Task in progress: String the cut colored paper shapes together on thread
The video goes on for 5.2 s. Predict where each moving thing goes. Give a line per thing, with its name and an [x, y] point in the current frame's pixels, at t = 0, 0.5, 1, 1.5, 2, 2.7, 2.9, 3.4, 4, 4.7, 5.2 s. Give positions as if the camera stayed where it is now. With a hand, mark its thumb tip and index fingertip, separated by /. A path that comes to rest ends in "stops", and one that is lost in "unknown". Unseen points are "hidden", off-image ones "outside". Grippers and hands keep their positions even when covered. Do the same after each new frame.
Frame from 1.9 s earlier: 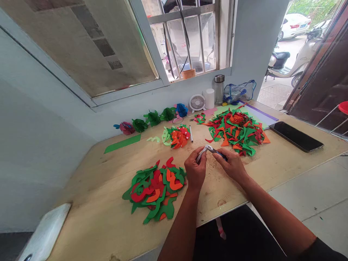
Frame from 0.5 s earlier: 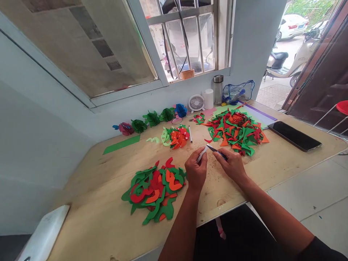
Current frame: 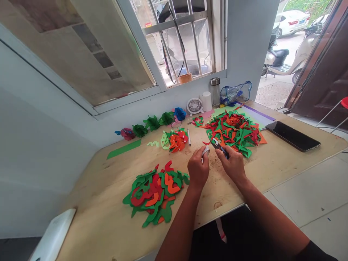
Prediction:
small black snips: [219, 146] [217, 147] [206, 159] [206, 161] [206, 161] [205, 162] [205, 163] stops
left hand: [205, 154]/[208, 145] [211, 157]/[212, 147] [194, 155]/[198, 154] [196, 156]/[196, 156] [197, 157]/[196, 157] [195, 155]/[193, 154] [195, 156]/[193, 154] [195, 155]/[193, 154] [196, 156]/[192, 154] [196, 157]/[193, 153] [193, 155]/[189, 152]
right hand: [217, 150]/[218, 153] [216, 151]/[217, 153] [205, 163]/[209, 160] [204, 165]/[207, 161] [204, 165]/[207, 162] [203, 166]/[208, 163] [203, 166]/[208, 163] [203, 168]/[207, 164] stops

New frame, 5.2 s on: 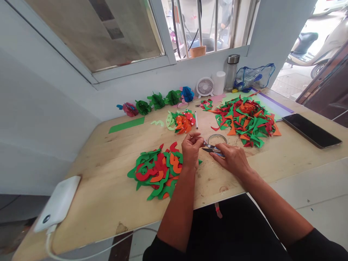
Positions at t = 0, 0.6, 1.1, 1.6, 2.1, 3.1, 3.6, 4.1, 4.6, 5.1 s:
small black snips: [212, 149] [221, 148] [228, 151] hidden hidden [226, 151] stops
wavy green paper cutout: [200, 162] [200, 162] hidden hidden hidden [191, 163] [189, 140] [186, 136] [182, 141] [181, 141]
left hand: [204, 138]/[200, 135] [201, 138]/[196, 135] [208, 140]/[205, 137] [214, 142]/[209, 139] [215, 144]/[210, 139] [164, 143]/[160, 139] [163, 140]/[161, 138] [173, 133]/[179, 132] [173, 133]/[179, 137] [174, 135]/[179, 141]
right hand: [211, 153]/[216, 152] [220, 153]/[224, 152] [229, 154]/[232, 152] [219, 148]/[218, 149] [217, 148]/[219, 152] [201, 159]/[198, 150] [194, 142]/[195, 134] [190, 139]/[192, 132] [186, 143]/[188, 135] [191, 138]/[192, 134]

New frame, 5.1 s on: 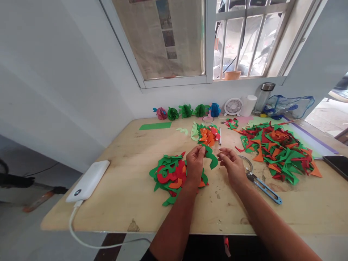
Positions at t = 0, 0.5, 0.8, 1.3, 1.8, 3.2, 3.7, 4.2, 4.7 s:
wavy green paper cutout: [210, 155] [219, 170] [219, 170] [221, 168] [220, 167] [220, 164] [220, 163] [216, 160] [218, 159]
left hand: [205, 147]/[208, 154] [220, 160]/[218, 168] [220, 159]/[219, 168] [223, 163]/[223, 166] [223, 161]/[224, 165] [222, 160]/[224, 163] [222, 160]/[224, 164] [217, 157]/[220, 162] [218, 159]/[221, 162]
right hand: [219, 154]/[219, 151] [222, 154]/[223, 148] [220, 155]/[221, 149] [223, 154]/[225, 148] [222, 154]/[225, 148] [222, 154]/[225, 148] [222, 154]/[225, 148] [224, 152]/[223, 154] [220, 155]/[220, 159]

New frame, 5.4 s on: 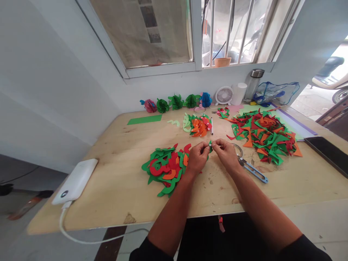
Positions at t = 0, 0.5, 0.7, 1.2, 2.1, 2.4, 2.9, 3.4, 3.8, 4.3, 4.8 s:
wavy green paper cutout: [210, 147] [210, 146] [210, 147] [210, 146] [212, 152] [208, 149] [206, 148] [206, 147] [203, 146] [204, 145] [206, 144]
left hand: [210, 148]/[212, 150] [210, 148]/[212, 151] [209, 147]/[211, 151] [210, 147]/[212, 151] [213, 149]/[216, 152] [209, 144]/[211, 148] [206, 143]/[207, 146] [207, 144]/[208, 147] [202, 141]/[202, 142] [204, 141]/[205, 139] [205, 144]/[200, 136]
right hand: [212, 144]/[211, 147] [212, 144]/[211, 148] [213, 144]/[212, 148] [213, 145]/[212, 147] [215, 142]/[214, 145] [216, 140]/[215, 142] [212, 143]/[211, 145] [211, 145]/[211, 147] [211, 144]/[211, 146] [209, 147]/[210, 145] [211, 146]/[213, 140]

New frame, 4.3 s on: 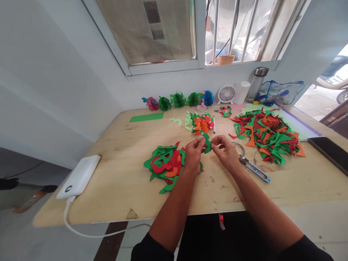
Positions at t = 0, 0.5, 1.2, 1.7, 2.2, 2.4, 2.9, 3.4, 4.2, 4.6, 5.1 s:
wavy green paper cutout: [207, 143] [209, 142] [206, 142] [209, 140] [210, 139] [210, 139] [209, 138] [209, 139] [210, 142] [214, 146] [214, 148]
left hand: [207, 139]/[207, 138] [207, 142]/[203, 134] [204, 142]/[200, 133] [207, 144]/[204, 133] [207, 145]/[204, 133] [207, 145]/[204, 133] [206, 145]/[204, 132] [204, 145]/[202, 132] [209, 144]/[203, 132] [214, 148]/[205, 131] [214, 149]/[207, 131]
right hand: [212, 145]/[212, 143] [214, 145]/[216, 138] [212, 144]/[211, 144] [211, 145]/[210, 147] [212, 144]/[211, 146] [213, 145]/[211, 146] [211, 144]/[208, 147] [211, 144]/[208, 145] [213, 142]/[213, 147] stops

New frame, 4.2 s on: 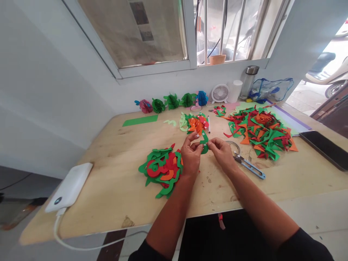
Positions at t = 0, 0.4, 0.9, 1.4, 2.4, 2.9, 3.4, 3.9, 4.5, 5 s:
wavy green paper cutout: [204, 143] [209, 147] [209, 148] [210, 148] [207, 138] [212, 134] [205, 132] stops
left hand: [203, 144]/[197, 133] [209, 148]/[199, 131] [209, 150]/[202, 132] [211, 151]/[205, 132] [201, 142]/[198, 137] [208, 144]/[206, 145] [203, 143]/[203, 143] stops
right hand: [208, 143]/[208, 147] [212, 140]/[210, 140] [211, 142]/[210, 142] [213, 140]/[212, 141] [209, 144]/[213, 133] [213, 139]/[217, 132] [206, 143]/[205, 143] stops

